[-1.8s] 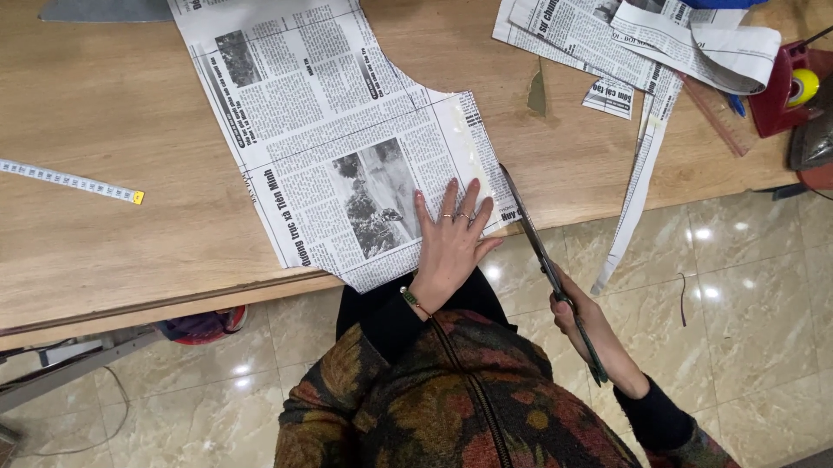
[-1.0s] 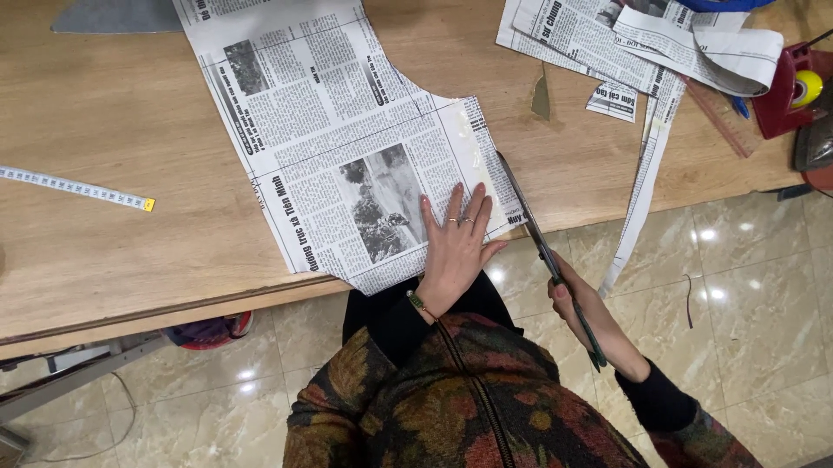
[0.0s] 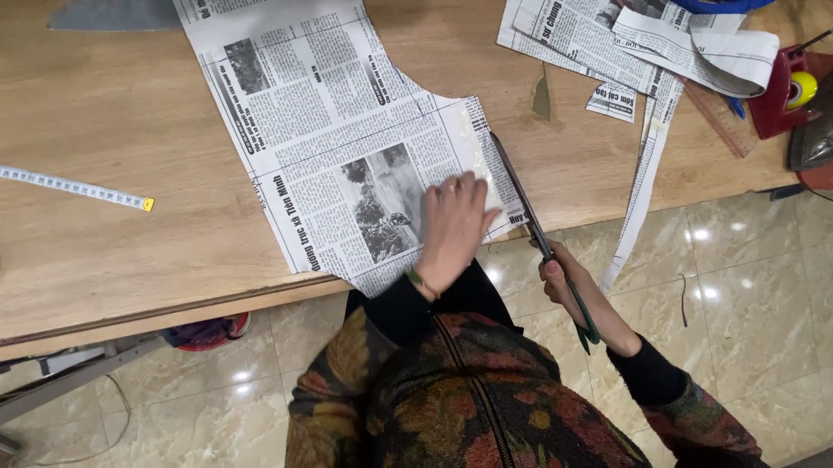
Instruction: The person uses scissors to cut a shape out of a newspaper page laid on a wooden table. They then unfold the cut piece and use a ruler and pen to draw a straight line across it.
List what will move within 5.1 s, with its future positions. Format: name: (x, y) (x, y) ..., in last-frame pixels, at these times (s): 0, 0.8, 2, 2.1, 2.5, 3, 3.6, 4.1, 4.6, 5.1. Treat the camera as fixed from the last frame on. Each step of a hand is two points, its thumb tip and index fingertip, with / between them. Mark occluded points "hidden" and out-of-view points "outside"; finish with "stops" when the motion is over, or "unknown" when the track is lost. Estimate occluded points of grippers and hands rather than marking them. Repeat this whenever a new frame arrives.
green-handled scissors: (543, 243) (536, 233) (527, 212) (525, 208) (523, 204) (525, 205) (620, 125) (625, 130) stops
newspaper garment pattern: (348, 156) (345, 153) (344, 150) (345, 150) (344, 151) (346, 149) (347, 148) (345, 141) (372, 139) (403, 142)
left hand: (499, 209)/(481, 181) (462, 154)/(469, 124) (458, 151)/(465, 118) (456, 151)/(466, 117) (453, 152)/(465, 118) (454, 152)/(466, 118) (453, 157)/(462, 118) (324, 204)/(296, 178) (342, 226)/(301, 198) (386, 243)/(347, 213)
right hand: (549, 257)/(532, 245) (545, 243)/(525, 242) (532, 216)/(516, 226) (530, 212)/(515, 223) (527, 210)/(513, 222) (527, 210)/(514, 224) (602, 140)/(634, 100) (561, 167)/(571, 153) (520, 193)/(535, 169) (570, 179)/(586, 149)

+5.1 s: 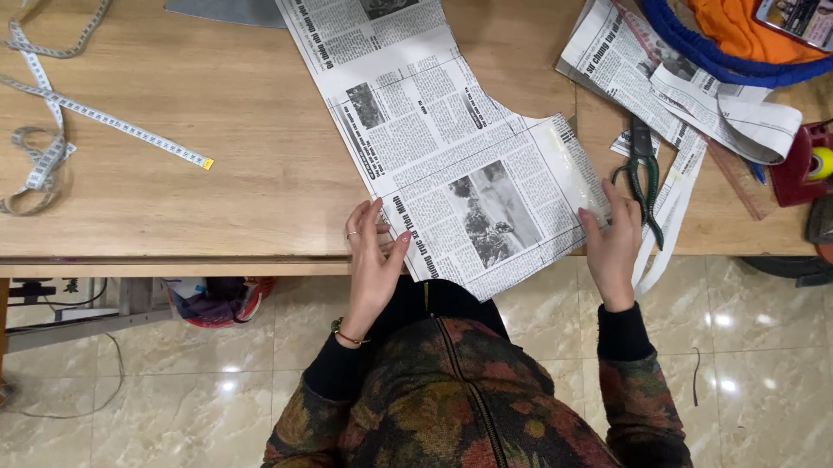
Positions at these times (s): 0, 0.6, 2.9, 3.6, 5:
newspaper garment pattern: (439, 149) (440, 145) hidden (342, 148) (410, 169)
right hand: (587, 210)/(605, 184) (591, 208)/(606, 191) (467, 162)/(439, 134) (538, 143)/(539, 131) (556, 195)/(563, 172)

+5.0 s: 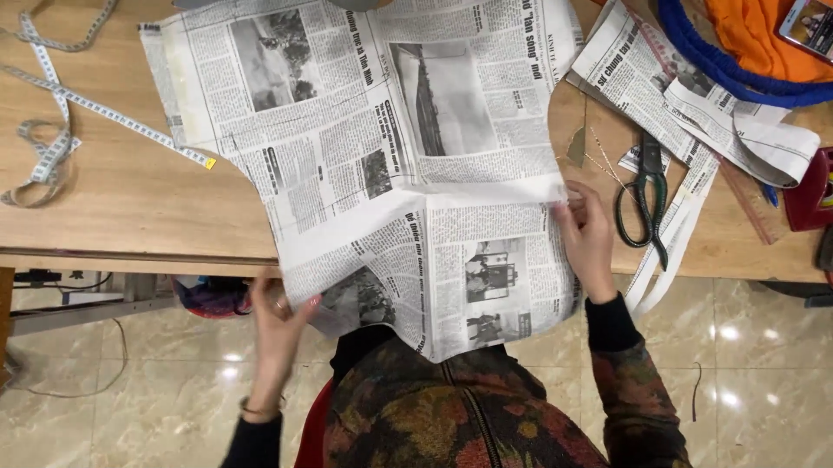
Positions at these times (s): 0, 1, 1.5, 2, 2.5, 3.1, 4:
newspaper garment pattern: (410, 175) (398, 182) (388, 170) (431, 189) (436, 199) (429, 179) (427, 181)
long clear red ruler: (729, 169) (729, 169) (729, 169) (729, 169) (729, 169) (729, 169) (693, 63)
left hand: (320, 297)/(263, 264) (303, 287)/(304, 276) (319, 262)/(298, 247) (412, 268)/(400, 237) (467, 229)/(452, 190) (457, 228)/(447, 185) (450, 226)/(444, 177)
right hand: (559, 208)/(566, 185) (566, 224)/(568, 216) (554, 265)/(547, 266) (556, 318)/(553, 311) (605, 277)/(605, 268) (765, 203)/(766, 193) (727, 156)/(754, 143)

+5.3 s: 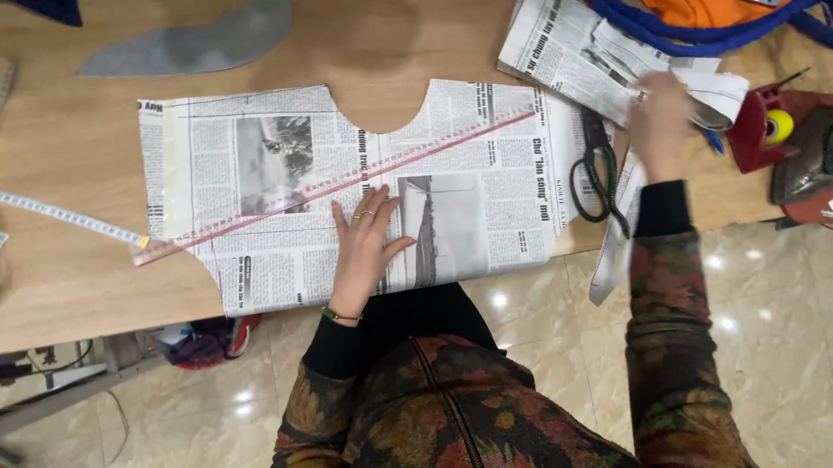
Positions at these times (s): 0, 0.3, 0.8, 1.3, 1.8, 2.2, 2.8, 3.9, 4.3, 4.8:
long clear red ruler: (341, 183) (341, 183) (345, 185) (335, 182) (336, 178) (337, 172) (334, 168) stops
blue pen: (712, 138) (712, 141) (730, 157) (529, 138) (416, 160) (420, 157) (418, 155) (387, 84) (382, 88) (280, 122)
left hand: (413, 241)/(396, 200) (414, 237)/(397, 195) (419, 240)/(359, 184) (417, 237)/(360, 179) (413, 236)/(361, 183) (415, 237)/(363, 176) (416, 237)/(363, 169) (421, 239)/(356, 167) (421, 239)/(358, 166) (420, 239)/(364, 175)
right hand: (630, 105)/(634, 93) (714, 153)/(732, 138) (727, 193)/(735, 191) (490, 160)/(497, 148) (403, 157)/(410, 147) (405, 150)/(412, 144) (402, 150)/(408, 142) (377, 108)/(386, 112) (373, 112)/(379, 116) (281, 150)/(289, 153)

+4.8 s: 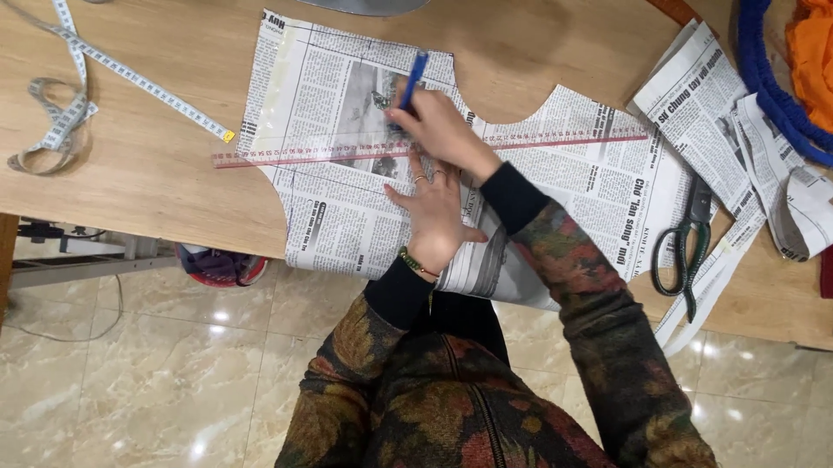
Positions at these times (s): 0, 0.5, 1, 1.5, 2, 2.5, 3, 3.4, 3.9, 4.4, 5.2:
newspaper garment pattern: (459, 195) (459, 196) (461, 196) (462, 196) (463, 191) (472, 144) (475, 166) (452, 180) (461, 175) (461, 179) (517, 210)
long clear red ruler: (429, 147) (427, 148) (429, 147) (432, 150) (467, 133) (615, 120) (615, 114) (592, 71) (492, 49) (526, 46) (746, 53)
blue pen: (411, 85) (409, 91) (552, 80) (519, 119) (568, 137) (705, 233) (675, 160) (636, 104) (553, 95) (575, 74) (767, 71)
left hand: (489, 244)/(454, 161) (489, 245)/(453, 162) (489, 244)/(453, 149) (487, 241)/(452, 166) (488, 233)/(454, 170) (515, 161)/(472, 83) (503, 194)/(478, 128) (463, 224)/(461, 146) (469, 238)/(476, 162) (341, 271)/(299, 266) (372, 297)/(373, 284)
right hand: (391, 111)/(397, 117) (390, 115)/(398, 124) (524, 102)/(533, 121) (510, 164)/(524, 122) (548, 163)/(566, 147) (676, 235)/(664, 227) (623, 187)/(647, 175) (595, 133)/(621, 127) (528, 136)/(548, 127) (565, 127)/(573, 110) (738, 103)/(753, 118)

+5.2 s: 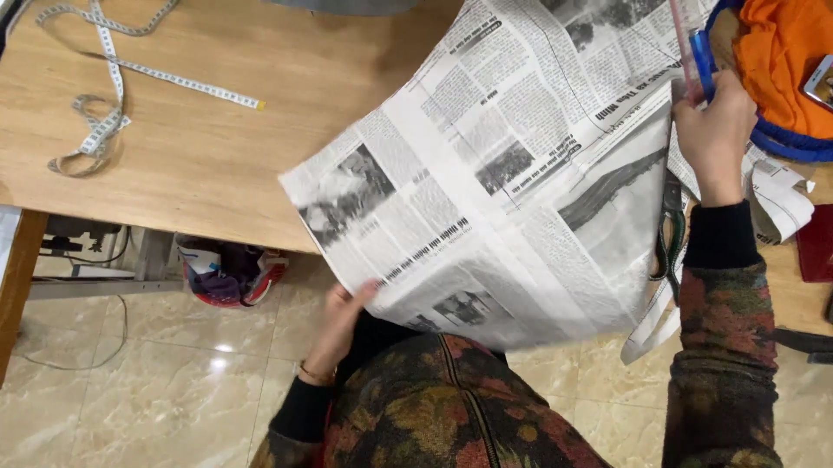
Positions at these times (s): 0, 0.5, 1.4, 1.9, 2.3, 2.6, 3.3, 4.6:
newspaper garment pattern: (501, 202) (427, 195) (376, 163) (431, 202) (435, 214) (433, 218) (437, 212) (437, 212)
long clear red ruler: (685, 52) (576, 144) (546, 126) (614, 149) (486, 171) (411, 182) (403, 165) (405, 157)
blue pen: (704, 65) (644, 184) (588, 192) (666, 298) (593, 230) (484, 175) (569, 195) (721, 217)
left hand: (369, 286)/(371, 276) (258, 198)/(217, 173) (315, 191)/(287, 161) (399, 251)/(370, 209) (397, 274)/(384, 235) (391, 265)/(380, 234) (329, 190)/(302, 169) (323, 187)/(291, 156)
right hand: (686, 95)/(699, 105) (640, 199)/(651, 200) (573, 214)/(594, 212) (653, 296)/(674, 300) (581, 232)/(592, 207) (477, 178)/(474, 151) (574, 180)/(576, 161) (718, 190)/(691, 171)

